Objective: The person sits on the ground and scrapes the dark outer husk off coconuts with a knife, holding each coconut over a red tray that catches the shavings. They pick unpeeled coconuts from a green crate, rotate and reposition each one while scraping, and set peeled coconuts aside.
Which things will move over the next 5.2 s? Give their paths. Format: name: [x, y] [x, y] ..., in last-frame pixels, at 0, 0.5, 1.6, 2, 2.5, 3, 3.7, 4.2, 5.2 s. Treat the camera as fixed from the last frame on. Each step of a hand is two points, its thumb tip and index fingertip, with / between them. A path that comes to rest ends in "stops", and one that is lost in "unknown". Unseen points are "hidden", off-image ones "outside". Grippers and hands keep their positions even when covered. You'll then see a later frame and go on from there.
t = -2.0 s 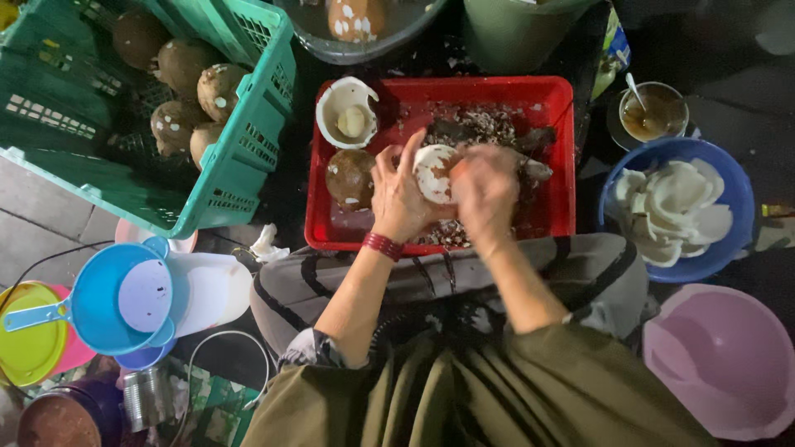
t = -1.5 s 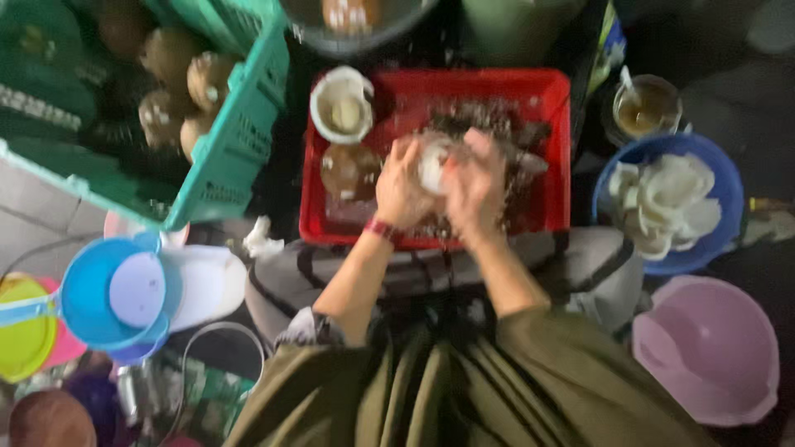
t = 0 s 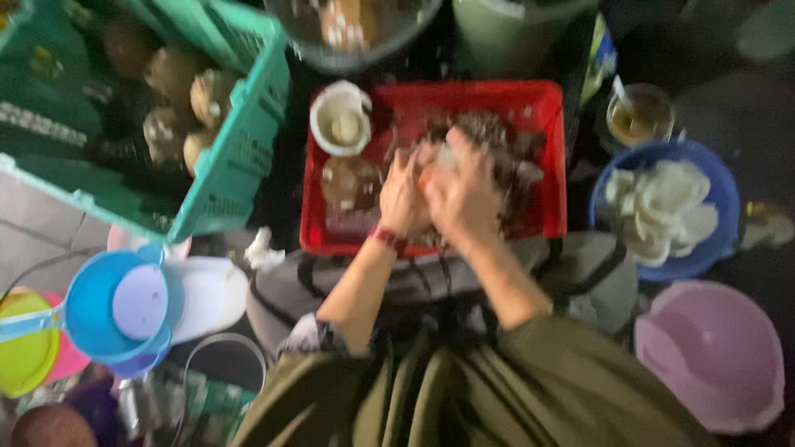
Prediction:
small dark scraping knife: hidden [457, 131] [474, 142] [480, 145] [407, 170] [462, 126] [422, 155] [460, 124] [477, 135]
left hand: [457, 192]/[433, 136] [442, 217]/[431, 154] [446, 212]/[424, 144] [444, 213]/[439, 149] [444, 180]/[439, 134] [440, 214]/[439, 135] [446, 200]/[442, 139] [448, 213]/[438, 145] [446, 220]/[427, 153]
right hand: [450, 162]/[450, 160] [461, 149]/[456, 164] [453, 164]/[452, 162] [464, 159]/[453, 159] [441, 170]/[443, 163] [455, 153]/[446, 156] [456, 160]/[462, 149] [464, 149]/[458, 144] [471, 153]/[465, 149]

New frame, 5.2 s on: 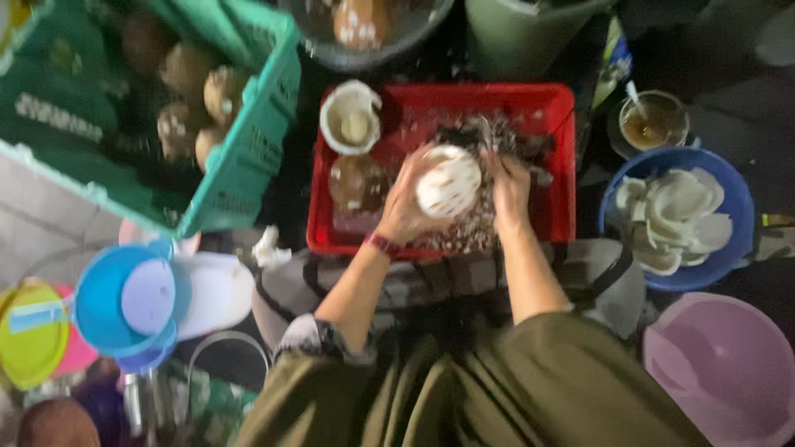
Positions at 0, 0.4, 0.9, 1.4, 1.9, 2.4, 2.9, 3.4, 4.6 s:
white peeled coconut: [447, 181] [442, 178] [417, 168] [375, 152] [394, 135] [402, 139] [397, 149] [379, 131] [390, 109]
large knife: [528, 169] [528, 169] [489, 153] [465, 152] [405, 142] [397, 155] [390, 165] [379, 167] [422, 142]
left hand: [454, 223]/[436, 156] [456, 216]/[412, 152] [412, 192]/[382, 146] [329, 158]/[367, 133] [348, 136]/[389, 112] [338, 121]/[399, 110] [361, 153]/[382, 126] [327, 125]/[364, 103] [337, 130]/[371, 107]
right hand: [480, 157]/[474, 153] [494, 161]/[487, 157] [513, 167]/[516, 154] [494, 182]/[489, 174] [463, 195]/[453, 176] [452, 189]/[454, 173] [441, 184]/[456, 182] [447, 193]/[448, 203] [462, 174]/[458, 183]

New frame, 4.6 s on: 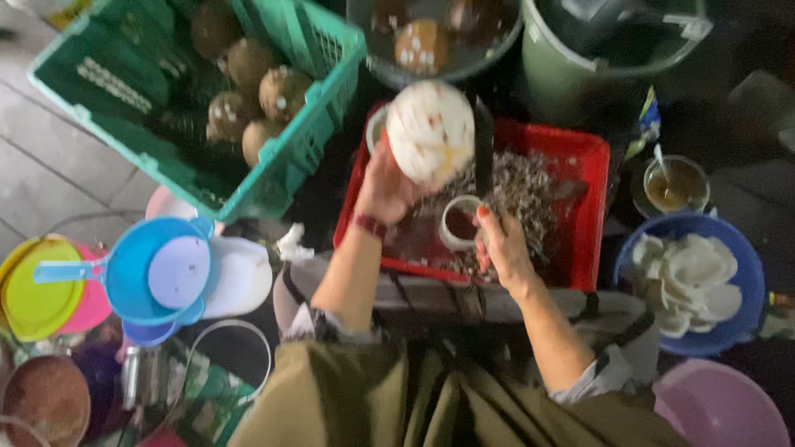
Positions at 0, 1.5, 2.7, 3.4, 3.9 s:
white peeled coconut: [430, 130] [469, 173] [455, 61] [433, 46] [424, 49]
left hand: [377, 141]/[412, 125] [424, 151]/[457, 147] [453, 85]/[462, 29] [426, 74]/[428, 22] [417, 86]/[392, 61]
right hand: [490, 204]/[483, 211] [482, 215]/[494, 134] [462, 83]/[474, 62] [444, 76]/[463, 33] [426, 69]/[428, 20]

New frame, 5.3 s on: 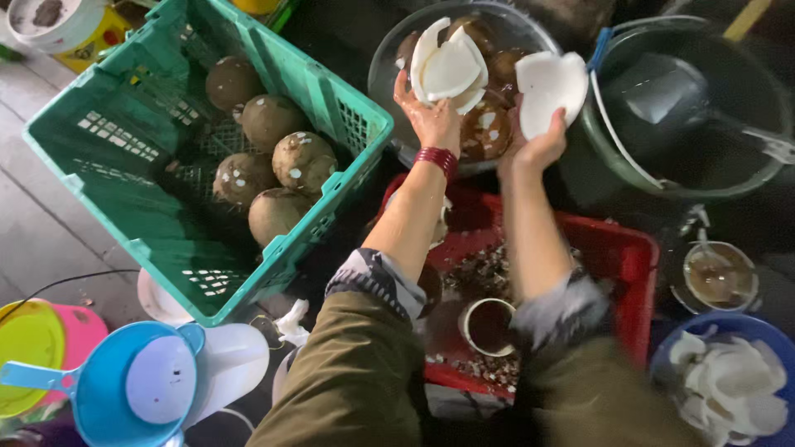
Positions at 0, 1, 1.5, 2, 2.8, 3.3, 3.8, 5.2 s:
white peeled coconut: [447, 67] [444, 78] [395, 127] [558, 224] [580, 312] [656, 364] outside [771, 426]
light brown coconut with white flecks: [484, 128] [484, 128] [484, 128] [484, 128] [484, 128] [484, 128] [484, 128] [481, 110]
white coconut flesh piece: [550, 91] [506, 140] [730, 363] [758, 390] [758, 390] [758, 390] [758, 390] hidden
left hand: [449, 96]/[403, 63] [431, 109]/[404, 66] [405, 162]/[404, 147] [530, 227]/[537, 201] [498, 277]/[513, 257] [641, 322]/[631, 282] [540, 275]/[539, 240] [467, 203]/[450, 148]
right hand: [564, 93]/[549, 79] [523, 162]/[516, 157] [723, 360]/[710, 357] [671, 305]/[679, 271] [568, 301]/[563, 275] [665, 364]/[659, 335] outside [473, 100]/[507, 72]

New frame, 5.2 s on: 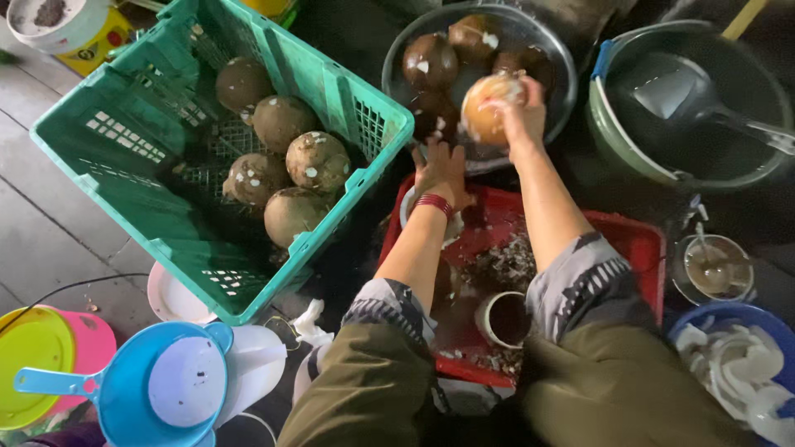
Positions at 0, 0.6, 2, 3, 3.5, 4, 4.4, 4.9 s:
large knife: hidden hidden [559, 254] [565, 303] [505, 316] [551, 275] [507, 302] [510, 286]
light brown coconut with white flecks: [492, 109] [520, 132] [538, 328] [535, 321] [523, 308] [529, 312] [524, 303] [531, 299]
left hand: [473, 202]/[455, 149] [483, 152]/[458, 116] [516, 319]/[513, 254] [502, 318]/[519, 251] [506, 315]/[484, 241] [525, 310]/[481, 243] [513, 303]/[486, 232] [512, 287]/[489, 234]
right hand: [480, 101]/[511, 74] [572, 129]/[529, 114] [563, 278]/[572, 258] [555, 292]/[541, 260] [513, 318]/[544, 265] [535, 276]/[525, 265] [511, 305]/[542, 255] [514, 292]/[548, 258]

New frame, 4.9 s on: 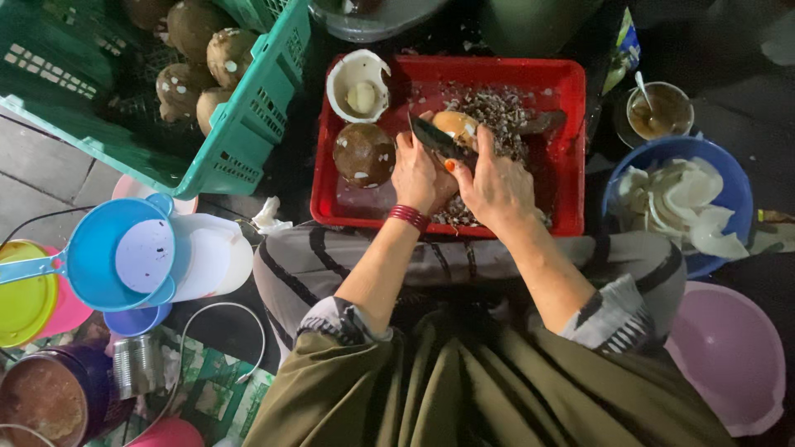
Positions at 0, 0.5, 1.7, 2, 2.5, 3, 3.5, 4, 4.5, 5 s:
large knife: [441, 142] [470, 116] [455, 156] [452, 144] [461, 158] [463, 122] [452, 135] [501, 156] [495, 155] [467, 133]
left hand: [459, 162]/[425, 111] [469, 178]/[422, 116] [452, 190]/[434, 118] [452, 190]/[437, 116] [461, 183]/[437, 115] [467, 191]/[438, 126] [470, 183]/[434, 114] [451, 182]/[400, 130] [449, 189]/[415, 119] [452, 187]/[419, 113]
right hand: [458, 162]/[485, 124] [463, 138]/[480, 107] [453, 169]/[474, 123] [465, 160]/[488, 137] [465, 177]/[480, 129] [474, 153]/[501, 135] [469, 151]/[491, 122] [509, 121]/[483, 144] [519, 117]/[499, 149] [467, 157]/[471, 148]

